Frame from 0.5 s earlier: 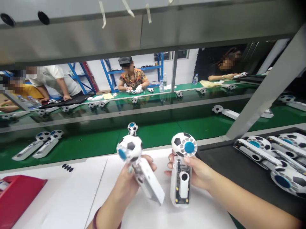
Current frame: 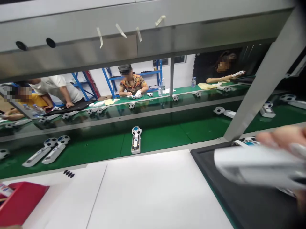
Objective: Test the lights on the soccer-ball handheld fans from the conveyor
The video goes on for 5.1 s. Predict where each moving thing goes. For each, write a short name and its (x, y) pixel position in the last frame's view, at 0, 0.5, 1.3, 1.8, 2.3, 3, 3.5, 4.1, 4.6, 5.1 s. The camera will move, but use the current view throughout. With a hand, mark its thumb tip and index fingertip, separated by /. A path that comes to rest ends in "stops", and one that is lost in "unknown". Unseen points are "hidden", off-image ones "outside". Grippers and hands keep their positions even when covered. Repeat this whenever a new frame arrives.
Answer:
soccer-ball handheld fan: (127, 156) (118, 139) (181, 130) stops
soccer-ball handheld fan: (190, 154) (208, 134) (171, 127) stops
soccer-ball handheld fan: (136, 139) (136, 139) (150, 136) (147, 153) (144, 158) (144, 160) (144, 161) stops

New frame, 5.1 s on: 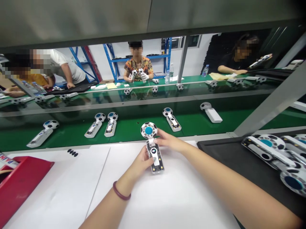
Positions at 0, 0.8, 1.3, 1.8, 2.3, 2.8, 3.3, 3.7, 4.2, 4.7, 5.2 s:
soccer-ball handheld fan: (153, 148) hidden hidden hidden (190, 113) stops
soccer-ball handheld fan: (95, 125) (95, 125) (95, 125) (95, 125) (95, 125) (120, 118) (139, 131) hidden (138, 149) (133, 151) (132, 143)
soccer-ball handheld fan: (111, 124) (111, 124) (111, 124) (111, 124) (111, 124) (130, 119) (134, 126) hidden hidden (161, 144) (147, 139)
left hand: (157, 157)/(155, 144) (149, 153)/(153, 147) (151, 153)/(154, 149) (152, 154)/(155, 150) (140, 133)/(138, 129) (135, 128)/(127, 125) (147, 138)/(146, 140) (161, 160)/(143, 129) (148, 149)/(133, 129) (147, 145)/(144, 143) (149, 149)/(146, 139)

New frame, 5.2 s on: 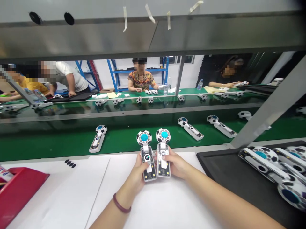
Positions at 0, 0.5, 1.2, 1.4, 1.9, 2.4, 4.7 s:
soccer-ball handheld fan: (163, 153) (163, 152) (163, 152) (163, 152) (162, 153) (161, 153) (224, 121)
right hand: (163, 158)/(161, 148) (161, 158)/(160, 146) (160, 158)/(159, 146) (161, 158)/(160, 146) (161, 160)/(158, 144) (161, 159)/(164, 139) (207, 119)/(211, 113)

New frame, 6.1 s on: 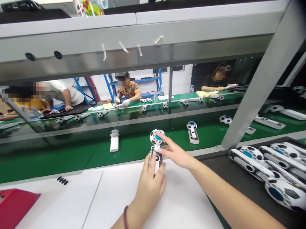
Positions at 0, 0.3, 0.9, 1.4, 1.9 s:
soccer-ball handheld fan: (157, 151) (157, 163) (155, 174) stops
left hand: (159, 176)/(166, 164) (158, 176)/(154, 162) (160, 180)/(158, 168) (161, 180)/(159, 167) (160, 184)/(157, 170)
right hand: (159, 149)/(156, 134) (158, 153)/(153, 142) (154, 165)/(146, 155) (155, 165)/(147, 154) (156, 163)/(148, 151)

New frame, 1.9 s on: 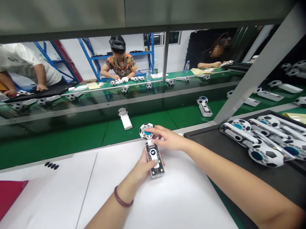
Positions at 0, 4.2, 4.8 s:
soccer-ball handheld fan: (152, 151) (157, 115) (130, 119)
left hand: (159, 159)/(154, 147) (165, 169)/(158, 152) (165, 168)/(159, 152)
right hand: (153, 141)/(144, 129) (153, 112)/(151, 113) (158, 154)/(153, 151)

